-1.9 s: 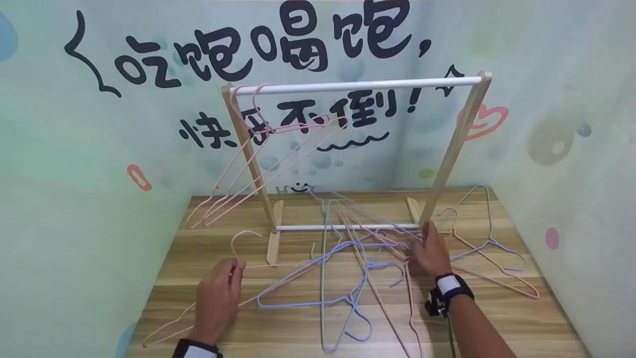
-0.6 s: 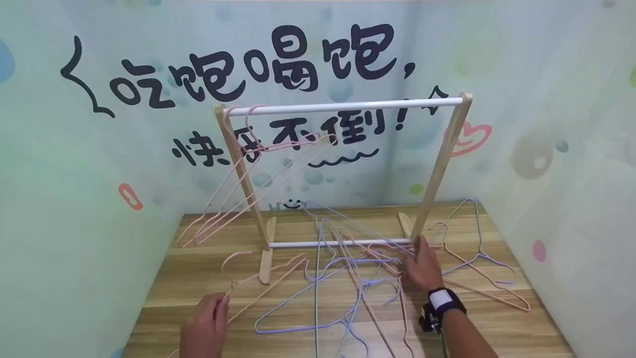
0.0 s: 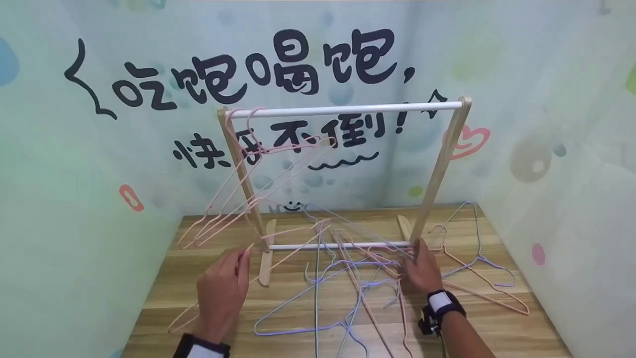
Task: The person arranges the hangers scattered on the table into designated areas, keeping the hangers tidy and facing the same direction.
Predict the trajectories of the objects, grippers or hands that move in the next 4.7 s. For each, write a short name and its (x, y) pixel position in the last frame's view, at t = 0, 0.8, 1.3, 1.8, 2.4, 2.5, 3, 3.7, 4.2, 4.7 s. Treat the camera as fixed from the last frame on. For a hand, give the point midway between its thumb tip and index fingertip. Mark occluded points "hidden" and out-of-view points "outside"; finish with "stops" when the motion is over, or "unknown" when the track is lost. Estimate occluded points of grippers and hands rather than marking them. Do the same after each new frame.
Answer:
pink wire hanger: (257, 261) (257, 190) (265, 177) stops
left hand: (245, 247) (246, 169) (256, 153) (261, 156) (261, 159) (259, 159) (257, 160) (263, 162) (258, 160) (288, 202)

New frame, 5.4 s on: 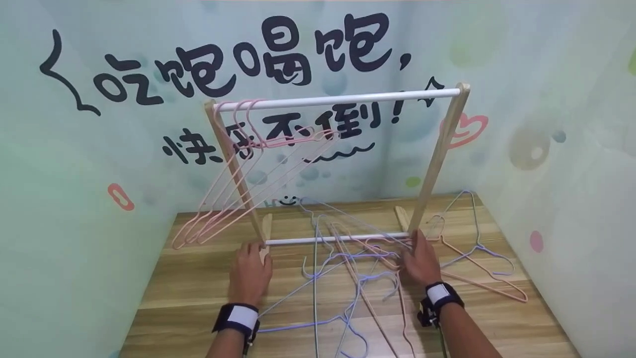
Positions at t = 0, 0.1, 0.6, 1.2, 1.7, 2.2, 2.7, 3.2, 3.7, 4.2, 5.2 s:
left hand: (264, 244) (263, 244) (264, 250) (310, 262) (306, 263) (268, 257) (279, 258) (350, 274) (400, 310) (413, 307) (396, 297)
right hand: (409, 231) (409, 232) (409, 231) (432, 234) (456, 241) (474, 248) (474, 252) (471, 253) (470, 252) (432, 243) (401, 245)

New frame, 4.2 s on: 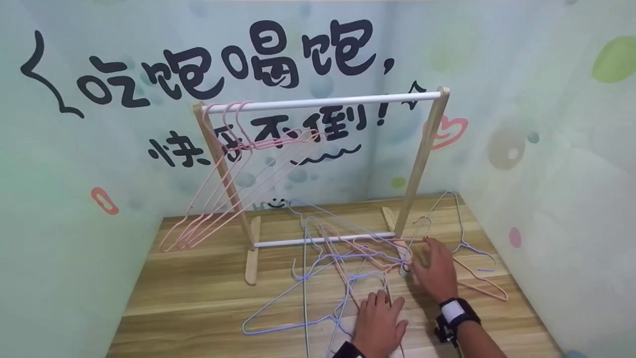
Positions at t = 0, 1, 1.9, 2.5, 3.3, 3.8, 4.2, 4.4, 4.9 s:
pink wire hanger: (368, 287) (362, 284) (345, 290) (338, 291) (333, 279) (341, 275) (339, 267) (340, 265) (340, 286)
left hand: (401, 304) (385, 295) (362, 295) (354, 299) (336, 288) (333, 287) (331, 283) (331, 280) (329, 291)
right hand: (418, 241) (388, 244) (401, 224) (400, 216) stops

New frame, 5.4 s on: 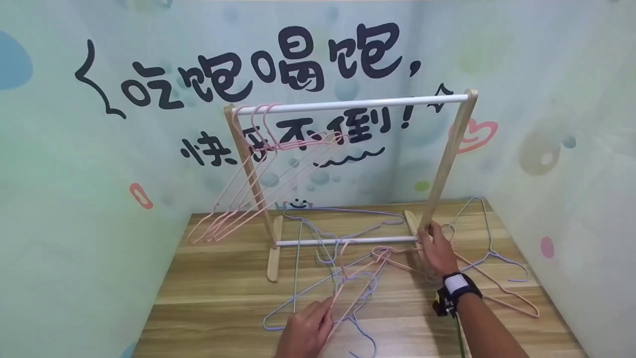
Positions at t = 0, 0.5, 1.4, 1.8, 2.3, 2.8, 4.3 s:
pink wire hanger: (347, 294) (365, 308) (337, 255) (308, 208) (294, 183) (286, 172) (289, 180)
left hand: (332, 300) (348, 315) (325, 257) (296, 212) (283, 185) (276, 168) (278, 180)

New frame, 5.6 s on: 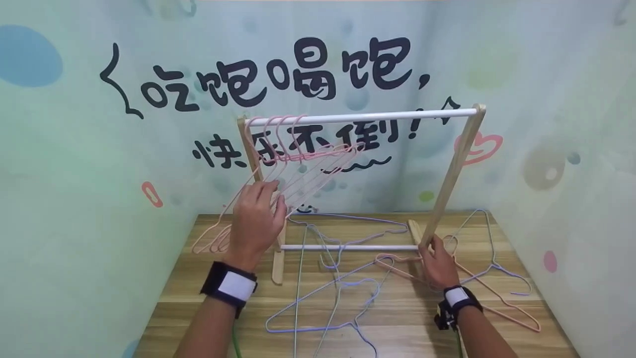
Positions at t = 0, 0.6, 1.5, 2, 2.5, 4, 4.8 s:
pink wire hanger: (462, 284) (462, 284) (462, 284) (462, 284) (462, 284) (423, 290) (432, 280)
left hand: (279, 183) (310, 203) (379, 266) (393, 269) (405, 275) (365, 272) (383, 265)
right hand: (423, 233) (432, 235) (423, 223) (424, 227) (424, 230) (424, 232) (431, 221)

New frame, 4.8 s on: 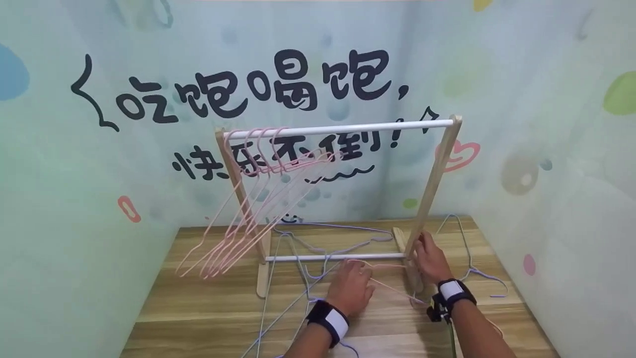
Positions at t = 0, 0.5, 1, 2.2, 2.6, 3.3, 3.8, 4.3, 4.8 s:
pink wire hanger: (417, 287) (413, 297) (384, 307) (343, 316) (341, 315) (334, 316) (326, 317) (320, 327) (321, 311)
left hand: (368, 274) (367, 277) (337, 275) (340, 273) (367, 278) (364, 289) (359, 293) (363, 300) (372, 300)

